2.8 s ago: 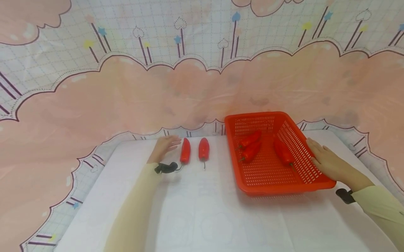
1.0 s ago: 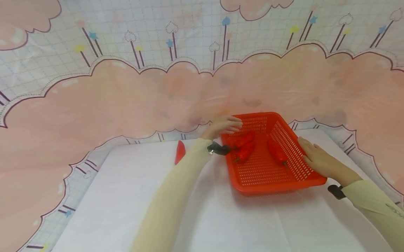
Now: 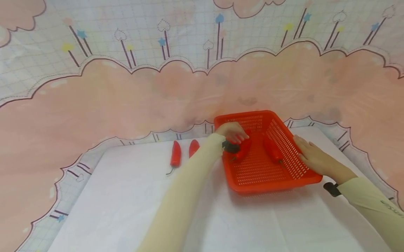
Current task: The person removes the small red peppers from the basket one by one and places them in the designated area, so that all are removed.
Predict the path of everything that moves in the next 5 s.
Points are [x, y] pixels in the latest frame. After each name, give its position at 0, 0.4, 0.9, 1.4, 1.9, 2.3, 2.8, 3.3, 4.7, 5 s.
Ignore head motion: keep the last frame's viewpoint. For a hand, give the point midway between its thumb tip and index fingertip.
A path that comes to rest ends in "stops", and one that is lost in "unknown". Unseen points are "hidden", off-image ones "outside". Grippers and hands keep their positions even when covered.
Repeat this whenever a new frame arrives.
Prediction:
small red pepper: [243, 150] [243, 150] [243, 150] [243, 150] [248, 151] [249, 152] [249, 152] [250, 152] [256, 142] [259, 141]
left hand: [243, 138] [240, 141] [240, 140] [241, 139] [243, 146] [241, 150] [240, 152] [241, 152] [248, 142] [251, 140]

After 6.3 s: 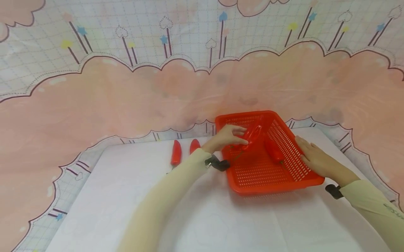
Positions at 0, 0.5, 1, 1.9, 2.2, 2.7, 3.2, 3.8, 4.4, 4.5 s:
small red pepper: [252, 134] [241, 136] [224, 136] [191, 134] [182, 136] [173, 140] [168, 143] [162, 146] [159, 150] [159, 151]
left hand: [244, 136] [232, 137] [216, 138] [184, 139] [176, 140] [166, 144] [161, 146] [155, 150] [153, 153] [152, 153]

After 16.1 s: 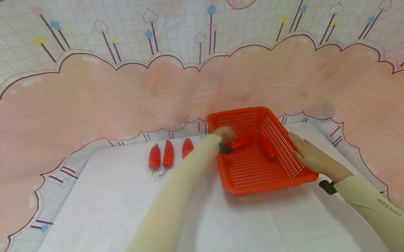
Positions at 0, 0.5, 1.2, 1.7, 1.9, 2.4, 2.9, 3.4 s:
small red pepper: [243, 141] [244, 144] [246, 145] [248, 141] [251, 138] [252, 128] [251, 114] [242, 107]
left hand: [230, 140] [231, 143] [232, 145] [236, 143] [239, 140] [241, 131] [239, 121] [232, 117]

